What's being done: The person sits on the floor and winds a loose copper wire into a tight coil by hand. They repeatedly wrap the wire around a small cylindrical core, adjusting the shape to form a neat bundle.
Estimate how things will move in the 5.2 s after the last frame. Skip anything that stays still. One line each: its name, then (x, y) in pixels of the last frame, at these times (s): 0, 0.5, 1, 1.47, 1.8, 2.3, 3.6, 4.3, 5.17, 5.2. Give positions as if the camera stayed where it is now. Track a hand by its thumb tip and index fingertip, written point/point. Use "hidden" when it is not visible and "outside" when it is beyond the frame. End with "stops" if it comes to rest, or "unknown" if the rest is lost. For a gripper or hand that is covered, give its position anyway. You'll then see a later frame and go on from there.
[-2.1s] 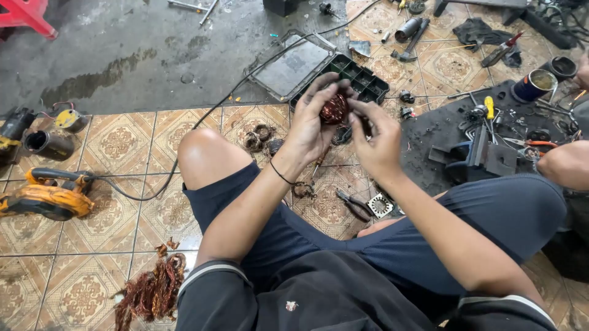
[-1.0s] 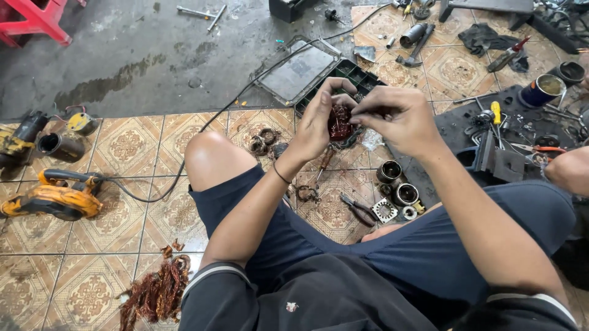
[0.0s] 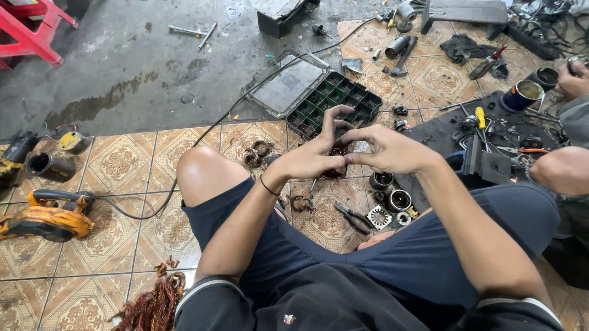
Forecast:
copper wire coil: (336, 159) (333, 156) (340, 143) (329, 125) (321, 124) (286, 108) (338, 151) (321, 128) (323, 119) (325, 118)
left hand: (345, 165)/(354, 108) (340, 164)/(349, 121) (340, 145)/(338, 99) (325, 119)/(315, 99) (314, 114)/(311, 102) (277, 98)/(277, 96) (343, 146)/(343, 100) (313, 114)/(306, 97) (326, 118)/(343, 92) (330, 121)/(345, 92)
right hand: (344, 153)/(334, 145) (343, 154)/(332, 143) (351, 125)/(351, 120) (351, 112)/(334, 105) (342, 121)/(330, 113) (314, 150)/(307, 136) (344, 130)/(349, 119) (340, 121)/(337, 117) (335, 140)/(332, 133) (337, 138)/(335, 131)

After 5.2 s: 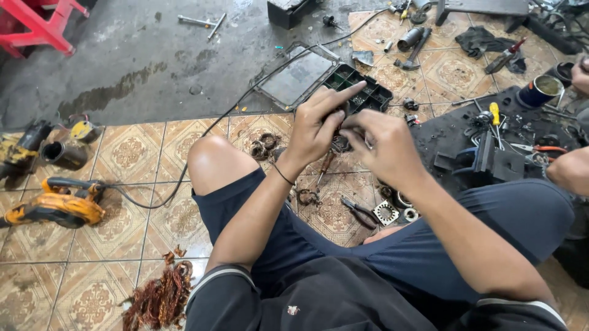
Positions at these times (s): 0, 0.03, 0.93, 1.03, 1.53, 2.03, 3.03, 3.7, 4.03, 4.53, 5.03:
copper wire coil: (335, 111) (336, 110) (323, 118) (317, 112) (318, 104) (337, 133) (339, 142) (338, 140) (339, 135) (355, 103) (338, 114)
left hand: (338, 111)/(356, 84) (342, 113)/(359, 84) (314, 103)/(321, 84) (307, 98)/(315, 83) (326, 101)/(343, 98) (352, 144)/(359, 106) (339, 159)/(343, 91) (343, 155)/(344, 88) (347, 156)/(350, 104) (350, 124)/(359, 89) (345, 96)/(342, 97)
right hand: (346, 133)/(343, 126) (348, 132)/(346, 124) (343, 123)/(336, 115) (333, 131)/(326, 121) (330, 146)/(325, 147) (366, 117)/(362, 110) (358, 132)/(342, 127) (354, 131)/(337, 129) (354, 125)/(338, 121) (374, 102)/(365, 92) (347, 116)/(348, 112)

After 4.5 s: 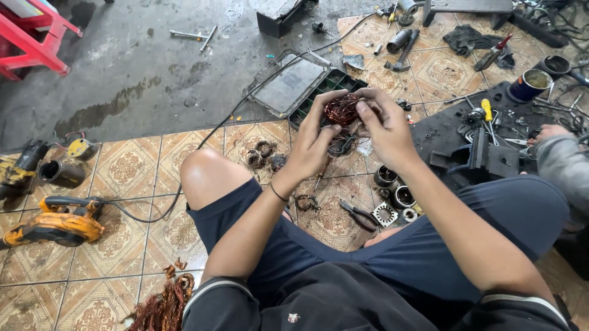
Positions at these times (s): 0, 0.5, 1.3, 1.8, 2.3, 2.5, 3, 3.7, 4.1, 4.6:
copper wire coil: (341, 109) (325, 121) (331, 138) (329, 135) (329, 116) (325, 118) (326, 143) (315, 135) (342, 157) (344, 154)
left hand: (337, 131)/(345, 96) (331, 104)/(329, 104) (330, 134)/(332, 126) (332, 136)/(342, 89) (327, 105)/(330, 105) (324, 104)/(330, 103) (335, 145)/(347, 117) (314, 118)/(322, 118) (354, 173)/(362, 141) (351, 163)/(347, 126)
right hand: (360, 107)/(351, 98) (335, 123)/(335, 119) (338, 142)/(341, 115) (336, 154)/(329, 123) (331, 135)/(337, 111) (340, 139)/(342, 115) (361, 155)/(361, 155) (360, 143)/(355, 145) (362, 151)/(357, 153) (347, 150)/(340, 149)

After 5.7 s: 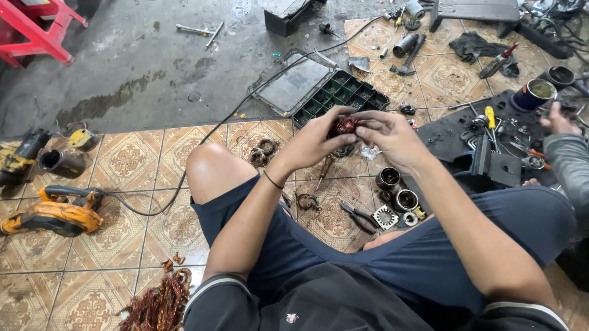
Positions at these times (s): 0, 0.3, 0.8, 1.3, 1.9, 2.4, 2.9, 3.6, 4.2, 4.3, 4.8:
copper wire coil: (343, 128) (348, 124) (349, 115) (334, 102) (307, 91) (354, 129) (351, 147) (334, 104) (345, 148) (350, 159) (343, 139)
left hand: (356, 140)/(356, 112) (359, 133)/(361, 106) (363, 123)/(356, 101) (337, 100)/(335, 84) (320, 91)/(302, 75) (368, 137)/(368, 120) (361, 162)/(354, 145) (341, 101)/(339, 89) (359, 145)/(370, 143) (364, 171)/(370, 160) (350, 153)/(347, 124)
right hand: (357, 135)/(354, 118) (360, 127)/(357, 109) (367, 123)/(362, 109) (346, 128)/(344, 121) (334, 141)/(329, 134) (363, 149)/(362, 153) (365, 146)/(360, 143) (344, 134)/(339, 130) (361, 163)/(362, 164) (359, 152)/(358, 157) (357, 131)/(352, 131)

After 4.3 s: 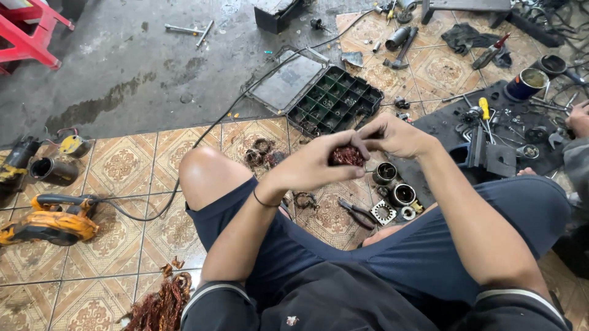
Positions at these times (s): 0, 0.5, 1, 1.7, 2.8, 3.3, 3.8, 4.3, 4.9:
copper wire coil: (347, 157) (339, 137) (336, 120) (318, 111) (354, 151) (341, 150) (339, 149) (330, 130) (329, 116)
left hand: (362, 169)/(367, 158) (347, 151)/(342, 122) (347, 120)/(344, 106) (305, 92)/(322, 91) (373, 172)/(372, 145) (355, 165)/(356, 141) (342, 170)/(344, 139) (337, 145)/(335, 120) (334, 118)/(334, 104)
right hand: (356, 150)/(355, 154) (352, 128)/(348, 129) (355, 122)/(347, 112) (326, 149)/(325, 146) (350, 152)/(357, 160) (356, 144)/(355, 148) (350, 140)/(346, 138) (347, 137)/(338, 125) (346, 132)/(339, 113)

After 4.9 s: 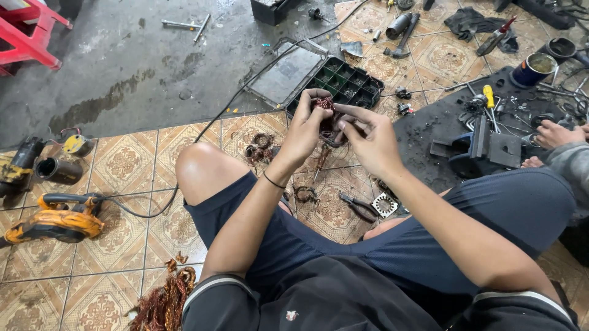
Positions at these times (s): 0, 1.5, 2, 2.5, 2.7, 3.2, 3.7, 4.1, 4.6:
copper wire coil: (323, 109) (339, 136) (338, 137) (337, 137) (336, 137) (336, 135) (319, 106) (319, 113) (339, 133)
left hand: (328, 112)/(329, 96) (352, 144)/(346, 132) (352, 150)/(343, 130) (346, 145)/(346, 124) (345, 146)/(346, 126) (347, 139)/(342, 120) (337, 99)/(325, 96) (329, 104)/(326, 95) (354, 151)/(358, 133)
right hand: (340, 125)/(332, 107) (351, 138)/(348, 138) (351, 136)/(342, 137) (347, 129)/(339, 131) (345, 130)/(338, 130) (353, 130)/(344, 119) (343, 133)/(331, 126) (324, 145)/(317, 146) (348, 140)/(356, 139)

